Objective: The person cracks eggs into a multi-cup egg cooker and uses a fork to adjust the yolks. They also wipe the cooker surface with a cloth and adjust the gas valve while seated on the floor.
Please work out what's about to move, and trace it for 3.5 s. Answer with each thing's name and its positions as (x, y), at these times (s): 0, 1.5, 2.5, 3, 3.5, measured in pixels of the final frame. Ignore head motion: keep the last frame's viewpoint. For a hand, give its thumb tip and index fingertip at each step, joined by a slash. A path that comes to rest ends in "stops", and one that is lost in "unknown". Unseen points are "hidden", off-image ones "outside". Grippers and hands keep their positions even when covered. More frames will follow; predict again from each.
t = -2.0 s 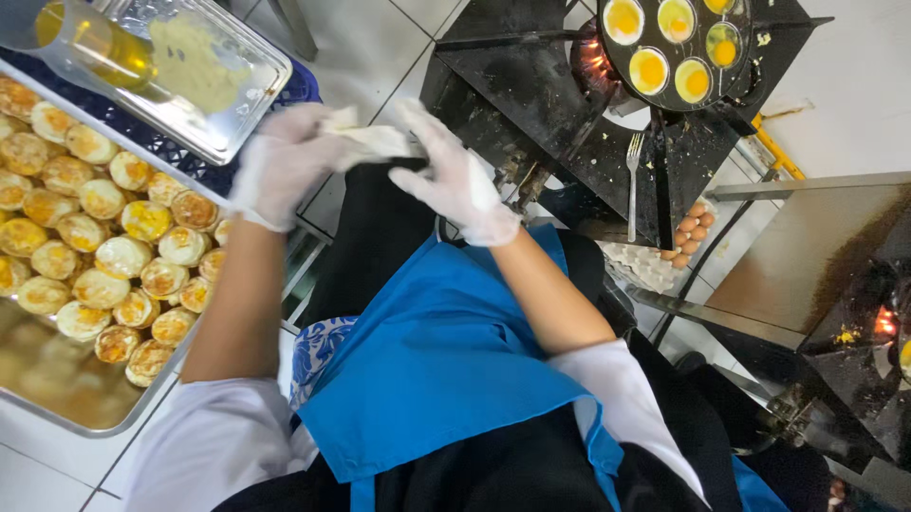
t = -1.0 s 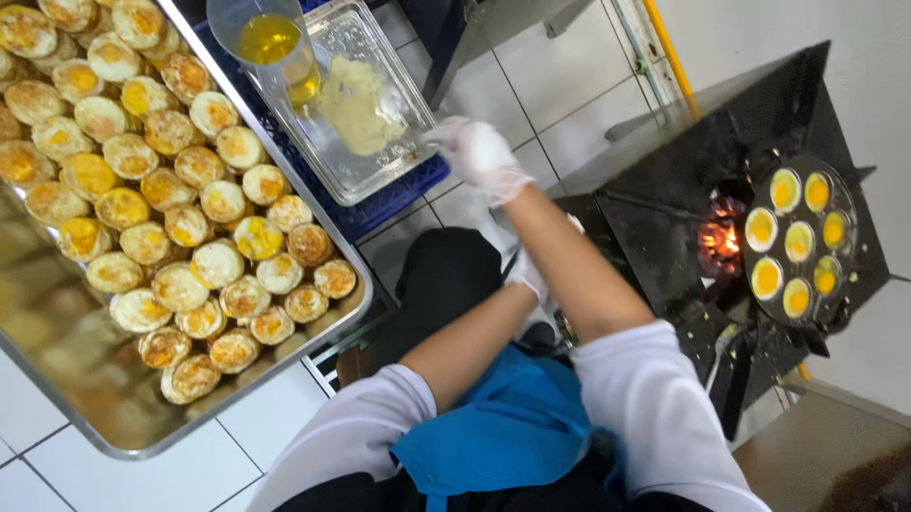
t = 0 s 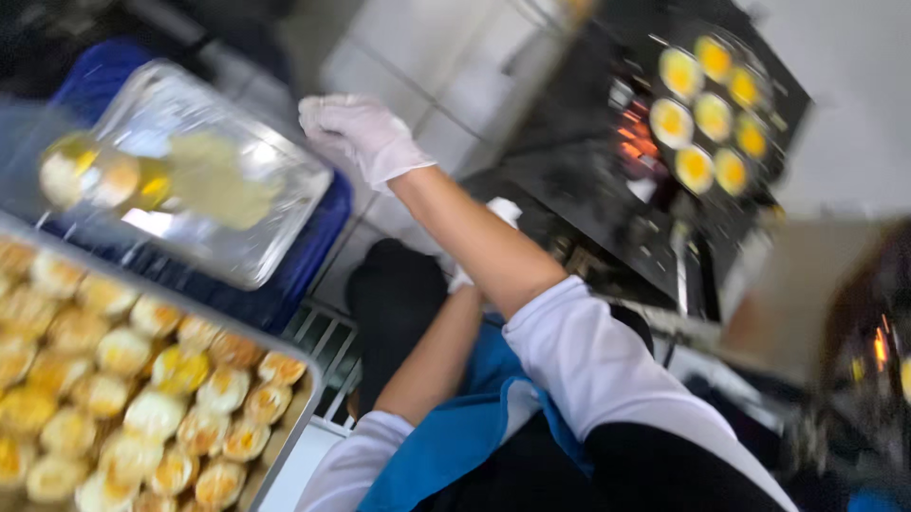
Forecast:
white cloth: (503, 213) (477, 209) (479, 208) (481, 213) (475, 210)
left hand: (496, 218)/(504, 211) (462, 195)/(470, 189) (466, 198)/(473, 194) (467, 196)/(473, 193) (463, 195)/(466, 188)

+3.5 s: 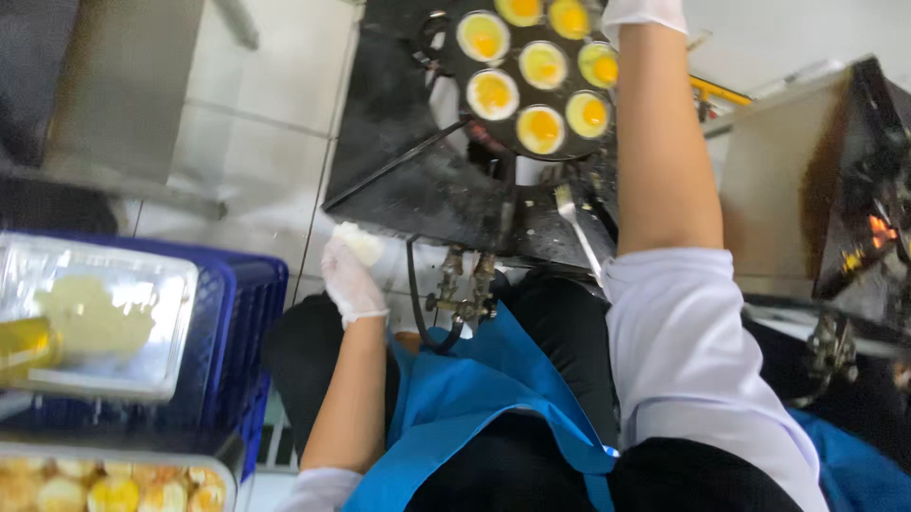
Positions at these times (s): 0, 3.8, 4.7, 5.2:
left hand: (337, 236)/(342, 225) (318, 241)/(327, 228) stops
right hand: (531, 12)/outside (571, 85)/(571, 75) (606, 64)/(609, 62) unknown

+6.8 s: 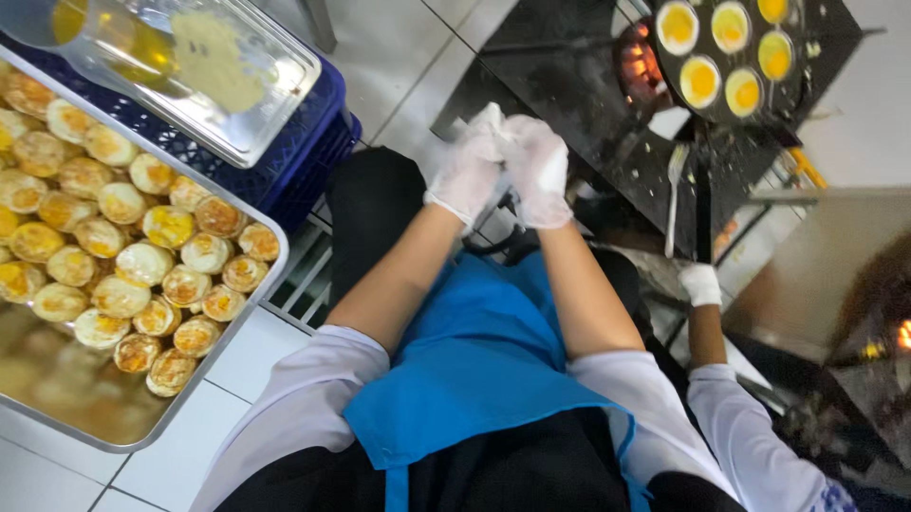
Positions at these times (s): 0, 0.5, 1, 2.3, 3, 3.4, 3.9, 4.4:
white cloth: (487, 125) (234, 89) (193, 114) stops
left hand: (486, 121)/(498, 105) (224, 93)/(223, 60) (415, 153)/(412, 131) (495, 193)/(492, 189) (505, 204)/(496, 200) (505, 205)/(497, 201) (509, 207)/(501, 207) (506, 205)/(497, 199)
right hand: (489, 136)/(492, 123) (579, 233)/(576, 217) (575, 254)/(574, 250) (554, 239)/(555, 237) (548, 238)/(546, 235) stops

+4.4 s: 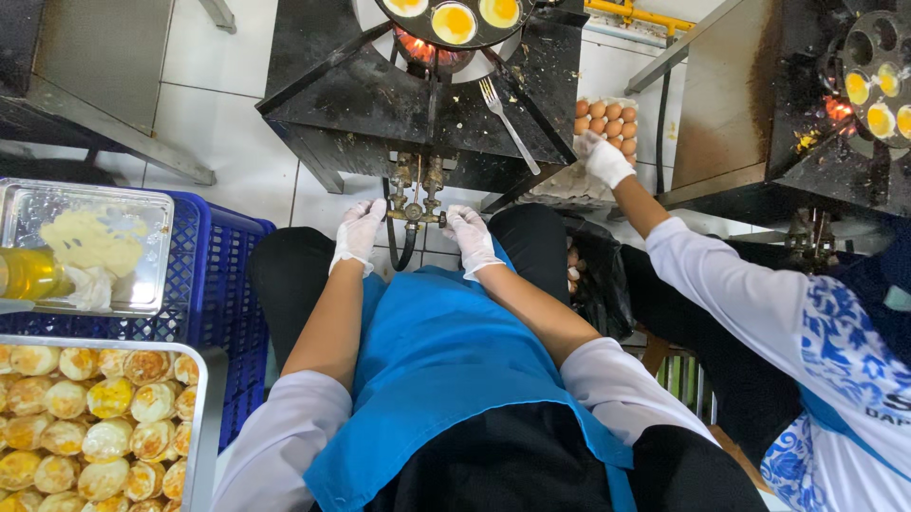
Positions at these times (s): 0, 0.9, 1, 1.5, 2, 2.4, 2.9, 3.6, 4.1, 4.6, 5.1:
left hand: (382, 202)/(379, 203) (385, 204)/(383, 205) (384, 205)/(380, 206) (384, 204)/(383, 207) (263, 222)/(257, 212) (238, 322)/(233, 310) (162, 315)/(152, 300) (343, 179)/(353, 162) (486, 195)/(482, 172) (502, 247)/(502, 236) (480, 215)/(485, 198)
right hand: (451, 210)/(448, 209) (451, 211)/(448, 210) (451, 211)/(448, 210) (451, 213)/(448, 211) (596, 217)/(598, 210) (599, 341)/(618, 335) (604, 311)/(611, 316) (571, 159)/(572, 138) (520, 54)/(485, 21) (447, 52)/outside (407, 123)/(402, 60)

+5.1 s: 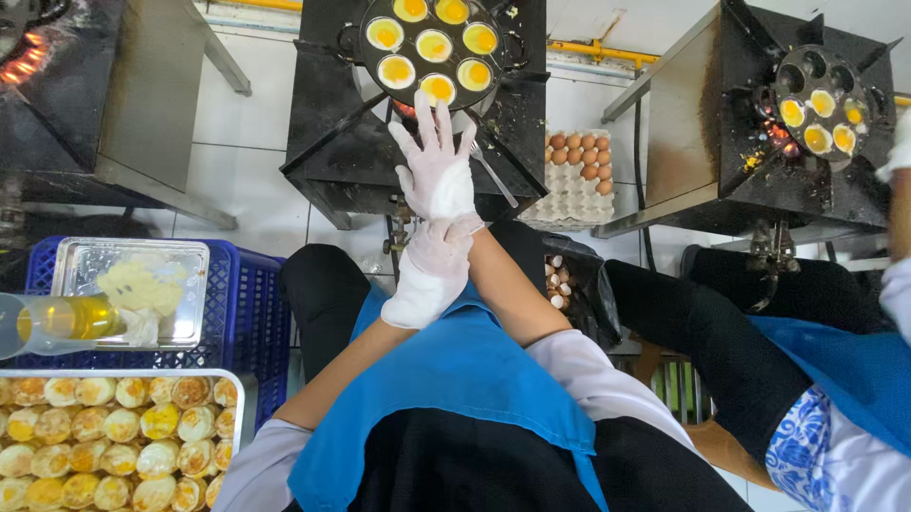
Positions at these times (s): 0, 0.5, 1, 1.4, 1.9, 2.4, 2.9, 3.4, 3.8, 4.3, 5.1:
metal fork: (492, 175) (492, 175) (492, 175) (492, 175) (492, 175) (492, 175) (492, 175) (483, 164) (516, 149) (509, 116) (520, 72)
left hand: (465, 246)/(468, 231) (426, 196)/(427, 181) (335, 136)/(310, 114) (291, 229)/(290, 215) (273, 292)/(262, 276) (305, 249)/(276, 233) stops
right hand: (400, 171)/(393, 122) (434, 159)/(433, 139) (386, 253)/(382, 255) (471, 231)/(468, 225) (559, 313)/(559, 317) (565, 323)/(563, 327) (542, 219)/(545, 213) (501, 206)/(510, 202) (520, 201)/(516, 197) (532, 150)/(529, 148) (533, 94)/(534, 97)

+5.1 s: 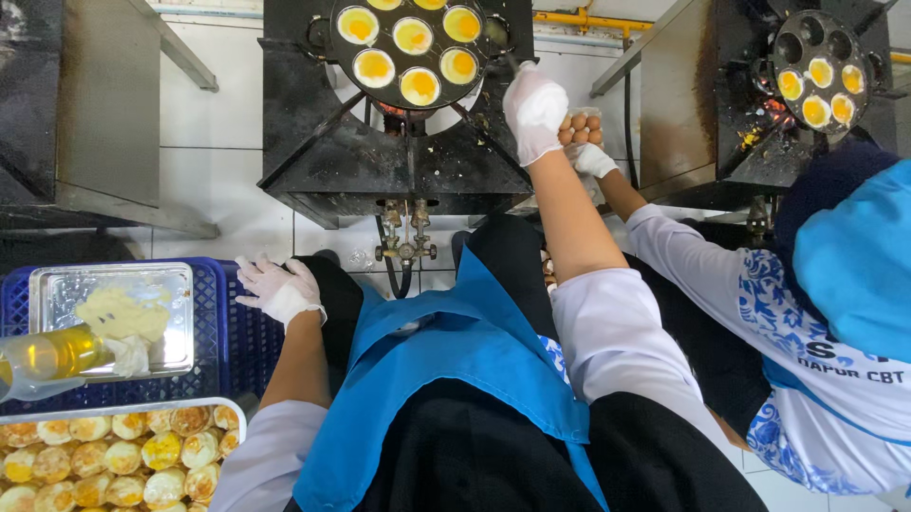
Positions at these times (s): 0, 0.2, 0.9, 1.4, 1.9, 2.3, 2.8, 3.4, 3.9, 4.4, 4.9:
metal fork: (508, 60) (513, 54) (481, 54) (464, 66) (476, 30) (491, 69) (515, 53) (497, 58) (495, 54) (480, 11) (495, 2)
right hand: (523, 82)/(524, 86) (522, 78)/(523, 83) (506, 64)/(501, 67) (494, 58)/(490, 54) (489, 46)/(487, 44) (514, 80)/(508, 76) (531, 55)/(532, 67) (526, 66)/(525, 71) (524, 59)/(523, 67) (507, 25)/(504, 16) (510, 19)/(508, 17)

